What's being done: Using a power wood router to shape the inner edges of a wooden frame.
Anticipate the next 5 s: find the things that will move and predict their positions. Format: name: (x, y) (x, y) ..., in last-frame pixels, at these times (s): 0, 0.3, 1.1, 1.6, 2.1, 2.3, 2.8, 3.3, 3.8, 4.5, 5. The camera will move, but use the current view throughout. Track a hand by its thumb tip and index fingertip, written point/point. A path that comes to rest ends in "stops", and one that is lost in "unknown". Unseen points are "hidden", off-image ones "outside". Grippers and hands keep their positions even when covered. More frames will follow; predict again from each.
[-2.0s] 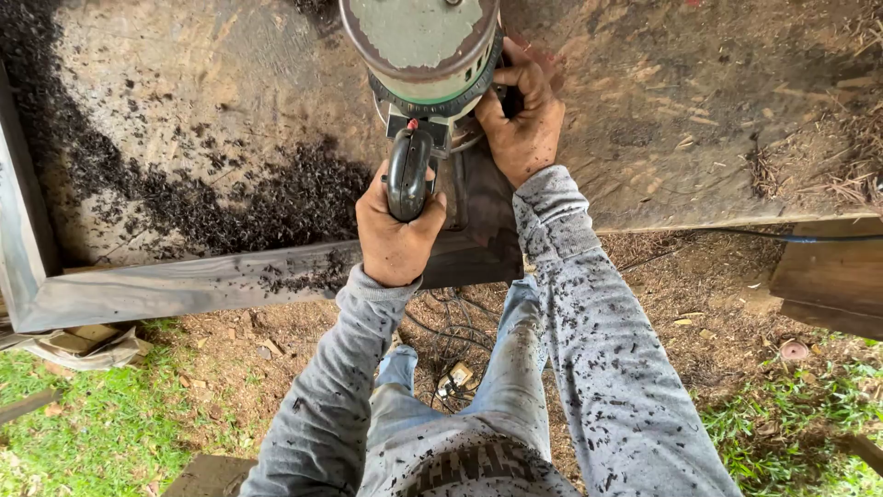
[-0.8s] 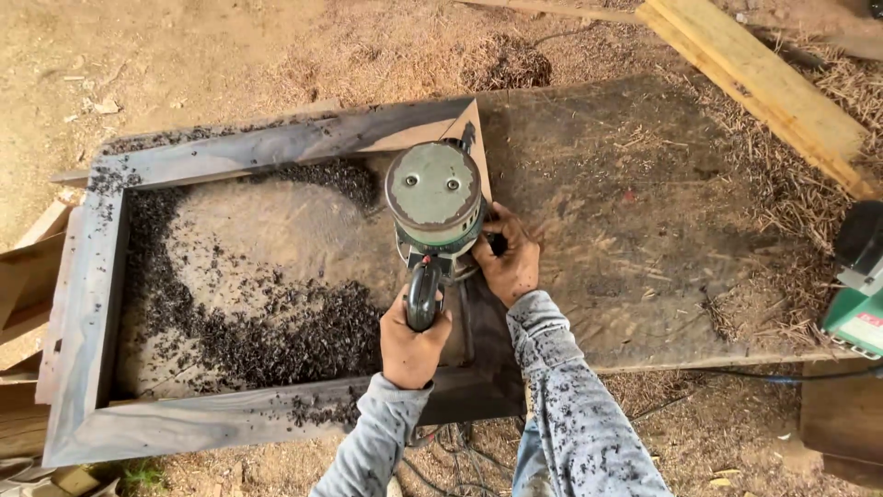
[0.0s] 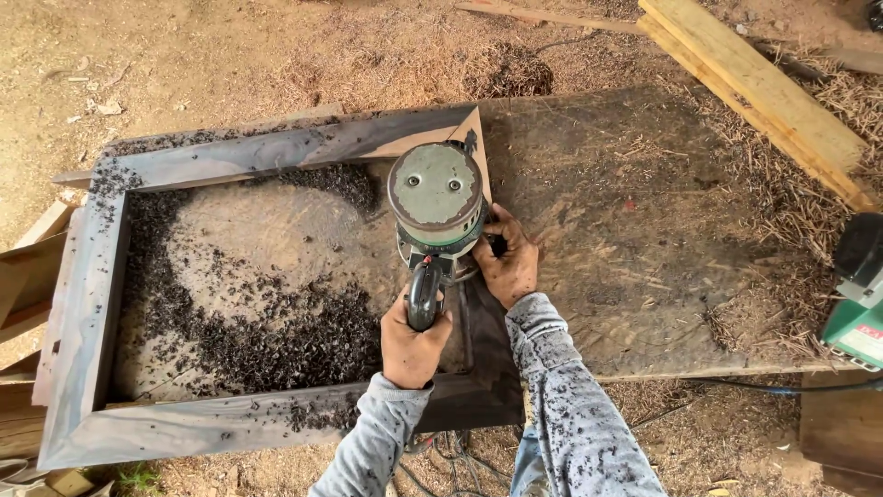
left hand: (447, 315)/(440, 297) (449, 316)/(442, 300) (449, 309)/(439, 293) (447, 299)/(440, 283) (442, 293)/(436, 277) (444, 291)/(439, 275) (441, 286)/(435, 267) (440, 281)/(435, 263) (441, 279)/(435, 264) (440, 274)/(437, 258) (434, 266)/(432, 250)
right hand: (481, 239)/(487, 217) (485, 240)/(489, 221) (481, 235)/(486, 220) (480, 228)/(484, 215) (477, 223)/(478, 209) (478, 221)/(480, 205) (475, 215)/(477, 202) (475, 211)/(480, 192) (477, 210)/(481, 197) (480, 204)/(480, 200) (476, 204)/(477, 191)

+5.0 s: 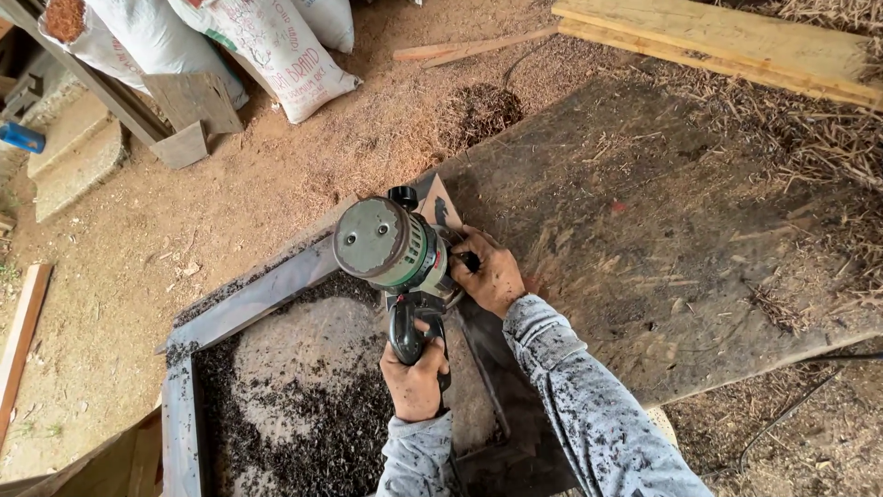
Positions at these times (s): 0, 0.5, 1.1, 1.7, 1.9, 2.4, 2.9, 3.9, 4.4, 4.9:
left hand: (436, 343)/(427, 329) (435, 339)/(426, 324) (435, 335)/(426, 322) (434, 332)/(425, 319) (431, 329)/(420, 315) (430, 322)/(421, 310) (432, 322)/(423, 309) (429, 315)/(420, 301) (427, 311)/(417, 297) (429, 306)/(419, 294)
right hand: (460, 266)/(457, 253) (458, 262)/(456, 247) (457, 261)/(455, 243) (454, 257)/(454, 243) (452, 255)/(453, 240) (451, 248)/(451, 233) (452, 249)/(451, 233) (452, 242)/(450, 225) (447, 238)/(447, 223) (445, 234)/(445, 220)

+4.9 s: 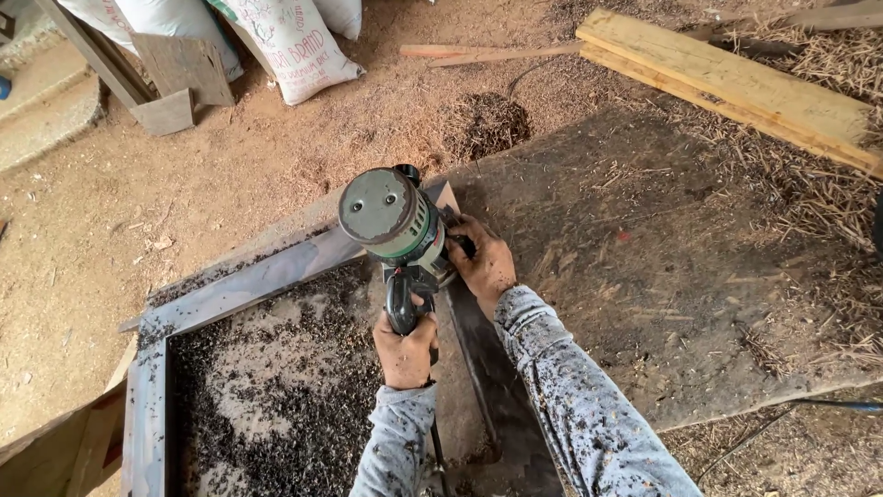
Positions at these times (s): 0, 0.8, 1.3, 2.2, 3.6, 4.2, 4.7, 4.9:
left hand: (430, 317)/(421, 304) (429, 310)/(422, 297) (430, 305)/(421, 292) (426, 304)/(418, 288) (427, 301)/(419, 286) (429, 297)/(421, 283) stops
right hand: (453, 245)/(453, 231) (454, 242)/(454, 219) (453, 238)/(453, 217) (447, 233)/(449, 218) (450, 230)/(453, 215) stops

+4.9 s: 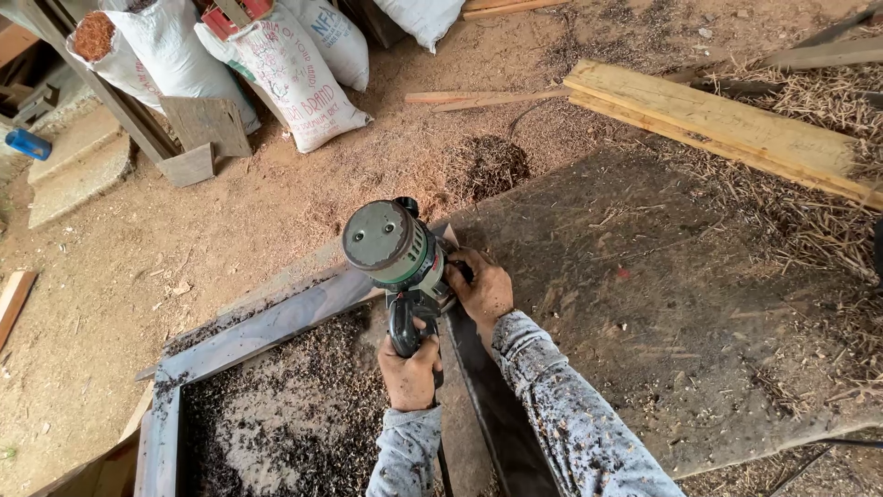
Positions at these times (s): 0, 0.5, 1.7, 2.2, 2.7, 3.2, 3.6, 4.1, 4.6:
left hand: (432, 338)/(423, 326) (433, 356)/(426, 341) (438, 387)/(431, 370) (452, 418)/(443, 404) (462, 454)/(451, 436) (472, 488)/(462, 468) outside outside outside
right hand: (449, 269)/(453, 253) (456, 281)/(458, 267) (464, 308)/(468, 294) (475, 336)/(477, 320) (485, 363)/(488, 344) (494, 388)/(497, 369) (504, 418)/(505, 396) (516, 460)/(517, 438) (531, 495)/(533, 469)

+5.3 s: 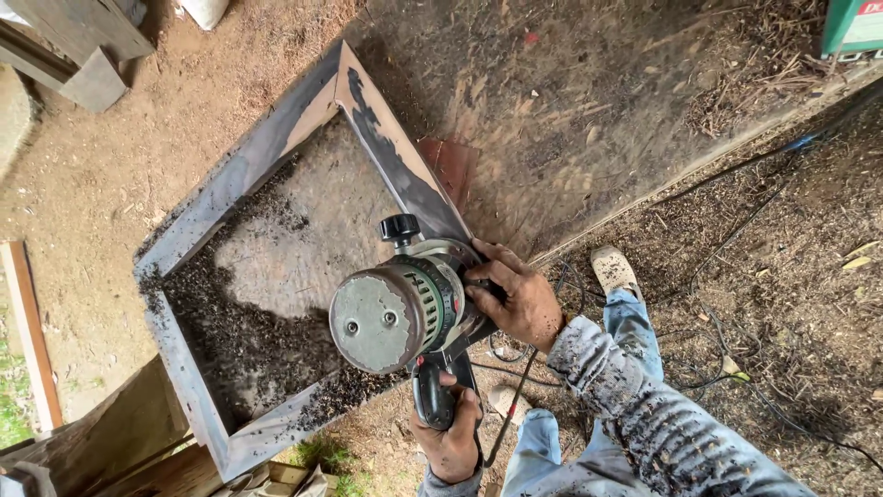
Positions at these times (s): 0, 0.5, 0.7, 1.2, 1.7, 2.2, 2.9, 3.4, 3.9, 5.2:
left hand: (469, 397)/(453, 379) (463, 393)/(449, 377) (461, 393)/(449, 377) (459, 402)/(442, 384) (449, 383)/(432, 365) (432, 355)/(417, 335) (415, 317)/(402, 300) (405, 296)/(396, 283) (395, 273)/(386, 258) (369, 220)/(360, 208)
right hand: (473, 295)/(473, 275) (465, 301)/(464, 280) (469, 301)/(471, 282) (475, 301)/(476, 282) (464, 283)/(468, 265) (451, 256)/(452, 239) (434, 224)/(434, 206) (425, 205)/(425, 187) (413, 184)/(414, 168) (384, 131)/(385, 115)

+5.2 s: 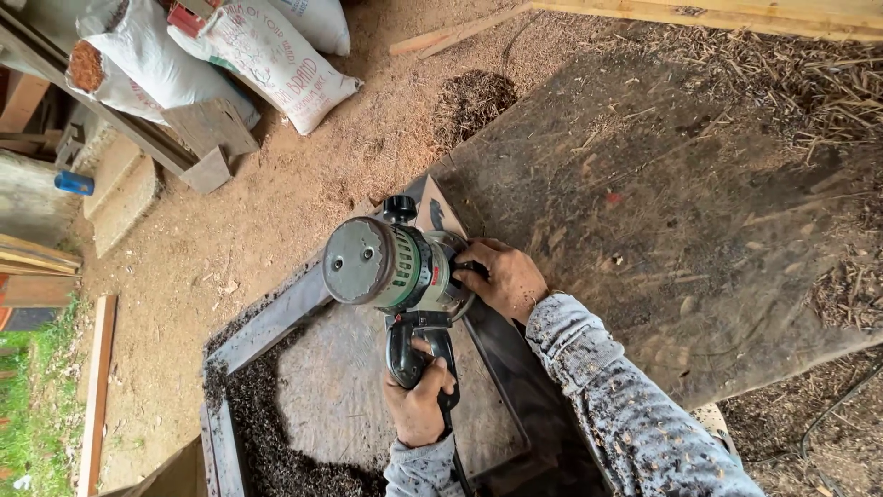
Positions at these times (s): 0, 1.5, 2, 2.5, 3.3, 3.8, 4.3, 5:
left hand: (436, 364)/(428, 350) (414, 314)/(408, 299) (411, 304)/(404, 289) (414, 303)/(406, 289) (415, 305)/(408, 291) (431, 326)/(424, 315) (448, 367)/(439, 348) (490, 444)/(477, 423)
right hand: (460, 277)/(461, 259) (437, 234)/(439, 219) (434, 227)/(437, 213) (434, 225)/(436, 212) (436, 226)/(438, 213) (448, 245)/(451, 228) (468, 277)/(471, 259) (508, 340)/(507, 319)

